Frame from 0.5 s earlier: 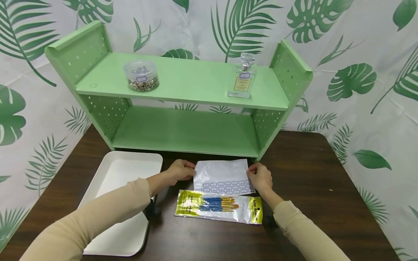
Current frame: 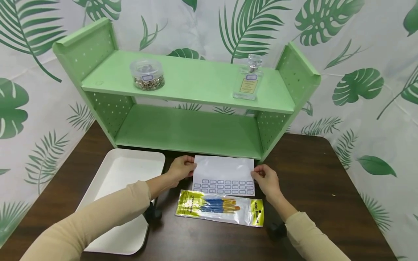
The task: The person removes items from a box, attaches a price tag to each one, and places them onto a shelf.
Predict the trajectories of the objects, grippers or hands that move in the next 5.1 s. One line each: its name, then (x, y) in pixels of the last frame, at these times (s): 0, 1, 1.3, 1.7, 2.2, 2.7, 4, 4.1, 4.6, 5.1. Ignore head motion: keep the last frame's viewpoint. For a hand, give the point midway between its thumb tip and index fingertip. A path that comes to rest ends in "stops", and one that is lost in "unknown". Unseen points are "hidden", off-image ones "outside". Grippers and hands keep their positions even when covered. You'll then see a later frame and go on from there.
small blue-bordered price sticker: (205, 181) (203, 170) (203, 171) (204, 172) (202, 175) (198, 171) (205, 191) (207, 192) (216, 195) (214, 196)
left hand: (198, 163) (203, 170) (203, 171) (203, 173) (202, 174) (196, 172) (204, 190) (206, 191) (212, 197) (212, 200)
right hand: (255, 172) (255, 170) (255, 170) (255, 171) (252, 174) (252, 175) (252, 173) (248, 176) (223, 195) (220, 200)

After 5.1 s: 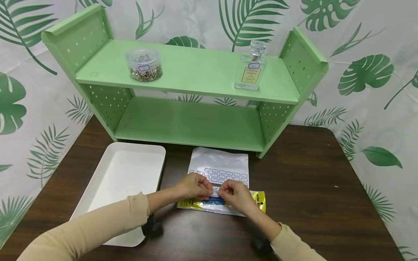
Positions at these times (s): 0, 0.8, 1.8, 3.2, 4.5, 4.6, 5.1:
right hand: (221, 193) (220, 196) (220, 196) (220, 197) (221, 196) (221, 195) (257, 158)

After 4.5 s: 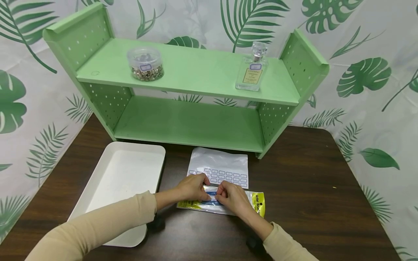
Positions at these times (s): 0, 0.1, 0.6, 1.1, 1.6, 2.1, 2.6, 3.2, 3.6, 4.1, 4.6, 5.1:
packet of blue paintbrushes: (221, 202) (221, 202) (221, 202) (222, 201) (222, 202) (221, 201) (220, 200) (207, 167) (191, 144) (185, 135) stops
left hand: (211, 193) (211, 193) (210, 196) (211, 197) (211, 196) (211, 198) (209, 196) (198, 167) (184, 141) (176, 133) (180, 130) (178, 129)
right hand: (220, 196) (221, 195) (257, 159) (288, 129) (284, 129) stops

